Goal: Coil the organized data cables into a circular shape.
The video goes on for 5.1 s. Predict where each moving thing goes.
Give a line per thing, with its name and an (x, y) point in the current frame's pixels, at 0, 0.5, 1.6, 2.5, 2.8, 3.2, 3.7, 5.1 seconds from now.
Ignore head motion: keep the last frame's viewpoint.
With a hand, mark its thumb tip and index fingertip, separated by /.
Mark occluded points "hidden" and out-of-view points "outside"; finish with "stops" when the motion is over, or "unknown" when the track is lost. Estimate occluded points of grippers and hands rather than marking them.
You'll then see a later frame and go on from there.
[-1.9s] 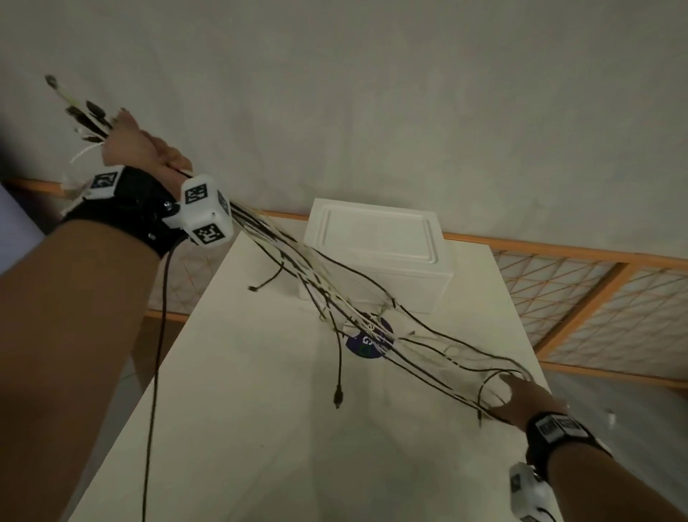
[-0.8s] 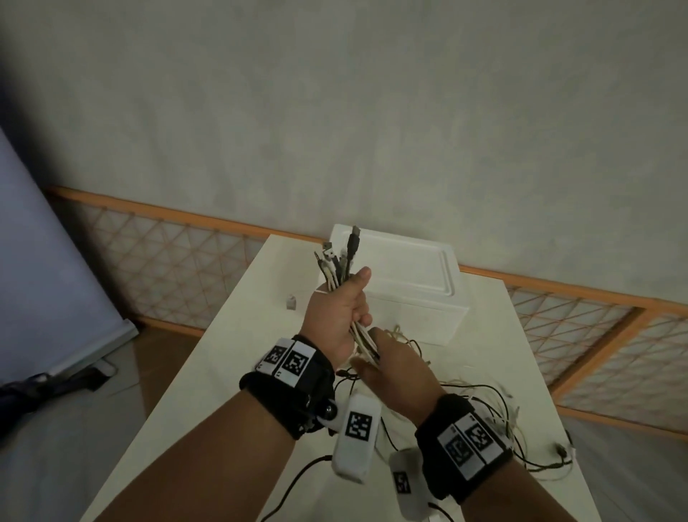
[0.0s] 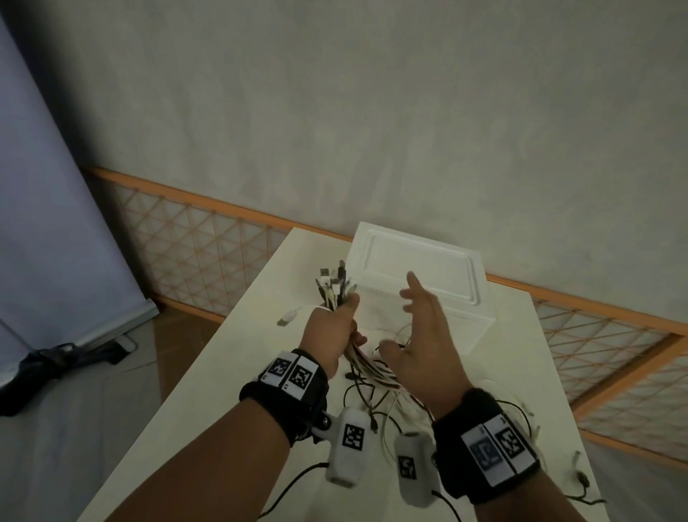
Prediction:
bundle of black and white data cables: (368, 369) (372, 370) (379, 343) (361, 352) (365, 351) (356, 353) (340, 348) (335, 334)
left hand: (362, 293)/(360, 315) (380, 329)/(370, 337) (384, 303)/(398, 309) (345, 308)/(342, 288) (368, 313)/(347, 310) (359, 335)/(349, 305) (342, 308)/(338, 326) (347, 358)/(370, 335)
right hand: (380, 337)/(401, 274) (337, 296)/(339, 297) (362, 364)/(361, 316) (349, 368)/(356, 345) (367, 368)/(371, 357) (356, 365)/(358, 359) (340, 361)/(346, 343) (339, 354)/(336, 318)

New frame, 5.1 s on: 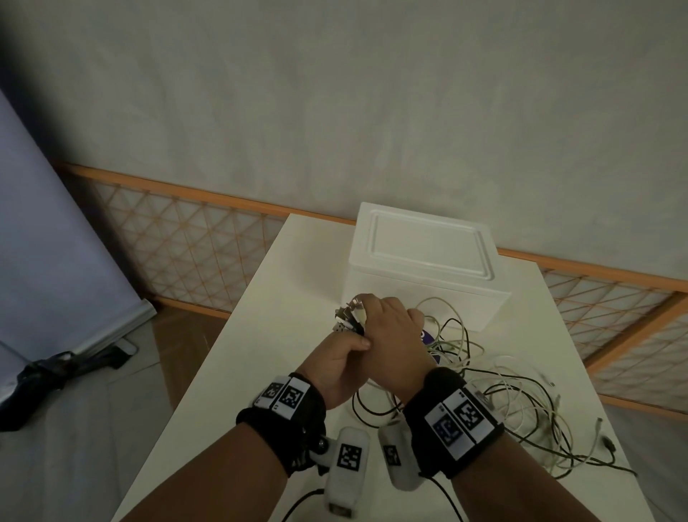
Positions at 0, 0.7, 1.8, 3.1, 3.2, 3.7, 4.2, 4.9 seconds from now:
bundle of black and white data cables: (355, 323) (361, 323) (361, 321) (357, 333) (357, 332) (354, 330) (360, 321) (445, 351)
left hand: (373, 348)/(393, 322) (328, 283)/(364, 301) (341, 283)/(360, 295) (370, 298)/(366, 309) (364, 295)/(367, 302) (354, 291)/(372, 299) (365, 281)/(376, 274) (351, 276)/(369, 289)
right hand: (360, 343)/(353, 306) (358, 337)/(374, 326) (342, 333)/(351, 305) (339, 341)/(350, 336) (336, 346)/(345, 338) (332, 338)/(335, 311) (344, 322)/(352, 326) (346, 318)/(348, 300)

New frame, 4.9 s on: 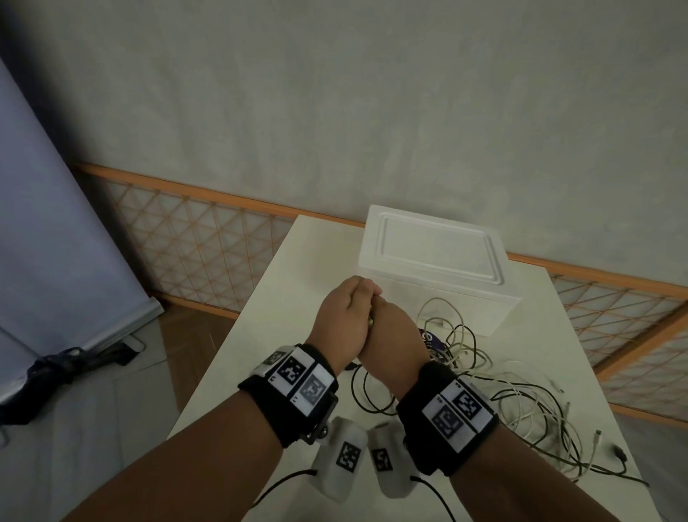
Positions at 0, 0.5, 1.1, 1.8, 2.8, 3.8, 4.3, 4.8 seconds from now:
bundle of black and white data cables: (457, 355) (460, 353) (457, 347) (453, 350) (437, 364) (370, 345) (378, 373) (378, 385)
left hand: (363, 278)/(381, 292) (377, 281)/(380, 306) (363, 292)/(367, 310) (361, 356)/(358, 356) (359, 309)/(373, 321) (300, 290)/(303, 298) unknown
right hand: (358, 320)/(359, 302) (360, 323)/(360, 332) (364, 326)/(359, 325) (366, 343)/(351, 299) (360, 377)/(359, 368) (406, 384)/(423, 308) (326, 312)/(313, 291) (327, 332)/(326, 333)

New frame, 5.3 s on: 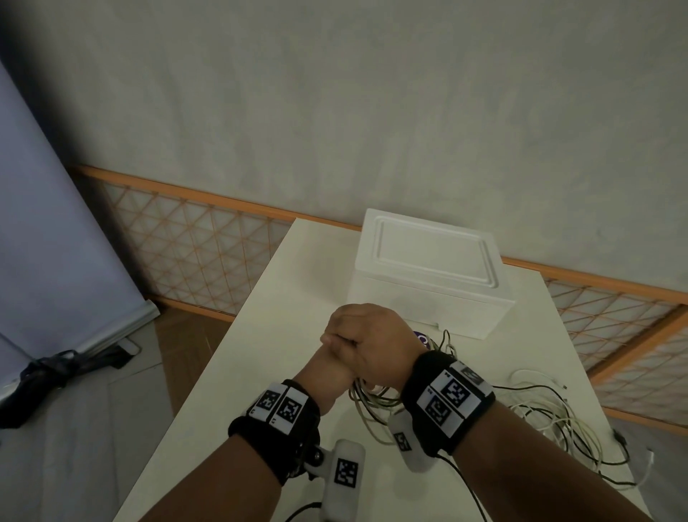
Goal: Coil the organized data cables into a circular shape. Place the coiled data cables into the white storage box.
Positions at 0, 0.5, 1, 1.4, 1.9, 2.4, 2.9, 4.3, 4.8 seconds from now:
bundle of black and white data cables: (373, 396) (372, 387) (428, 359) (365, 372) (357, 389) (357, 383) (355, 386) (364, 317) (408, 331)
left hand: (360, 362)/(366, 350) (377, 319)/(376, 320) (357, 306)/(366, 297) (364, 319)/(361, 316) (363, 348)/(359, 349) (371, 330)/(378, 335) (365, 341)/(370, 346) (330, 229)/(328, 257) (313, 215)/(307, 233)
right hand: (323, 334)/(324, 339) (352, 342)/(365, 271) (336, 337)/(342, 313) (342, 300)/(329, 294) (335, 319)/(325, 305) (320, 287)/(312, 300) (311, 319)/(303, 313) (365, 328)/(377, 330) (446, 375)/(465, 358)

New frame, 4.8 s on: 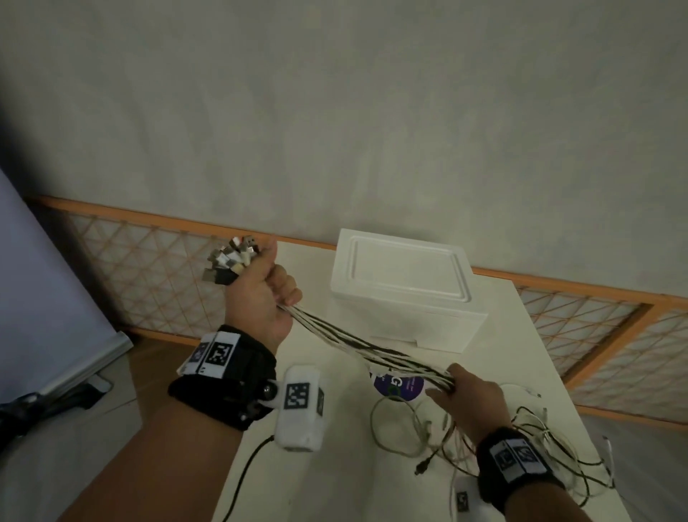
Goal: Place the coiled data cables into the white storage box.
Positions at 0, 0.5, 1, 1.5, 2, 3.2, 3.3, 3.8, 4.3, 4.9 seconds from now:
bundle of black and white data cables: (382, 355) (344, 327) (377, 321) (372, 359) (382, 304) (377, 295) (384, 289) (399, 296) (421, 288) (430, 305)
left hand: (278, 246)/(272, 265) (327, 223)/(317, 243) (298, 192)/(292, 214) (340, 190)/(326, 215) (268, 109)/(257, 142) (244, 309)/(253, 319) (240, 312)/(233, 326) (399, 348)/(363, 274) (435, 306)/(431, 289) (409, 273)/(400, 287)
right hand: (424, 395)/(442, 376) (342, 360)/(345, 340) (403, 376)/(414, 338) (364, 352)/(360, 369) (470, 396)/(499, 360) (419, 298)/(443, 312) (411, 291)/(436, 303) (400, 296)/(421, 304) (420, 293)/(413, 287) (427, 346)/(424, 340)

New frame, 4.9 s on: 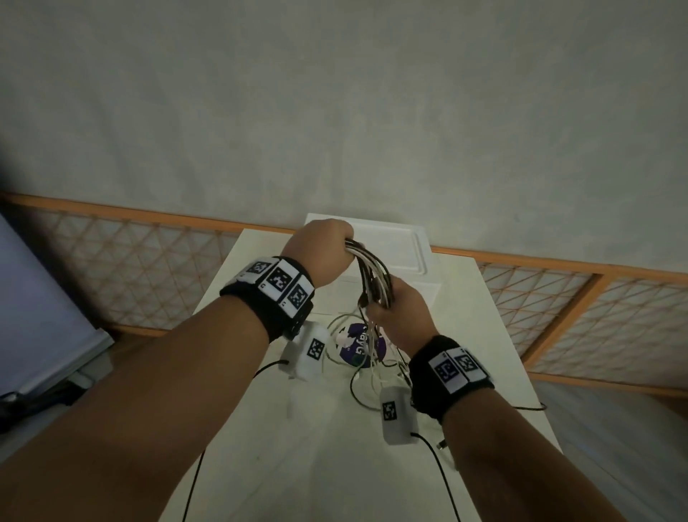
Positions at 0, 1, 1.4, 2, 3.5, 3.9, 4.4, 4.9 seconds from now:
bundle of black and white data cables: (371, 269) (382, 218) (332, 235) (376, 262) (356, 315) (366, 317) (347, 326) (337, 336)
left hand: (351, 242)/(341, 253) (345, 198)/(345, 211) (290, 171)/(281, 191) (350, 239)/(341, 234) (265, 252)/(261, 265) (271, 236)/(260, 254) (355, 276)/(346, 283) (347, 295)/(345, 292)
right hand: (371, 307)/(369, 302) (370, 246)/(407, 189) (442, 385)/(439, 378) (398, 254)/(403, 201) (382, 341)/(390, 339) (412, 357)/(424, 355) (308, 223)/(305, 212) (277, 248)/(284, 266)

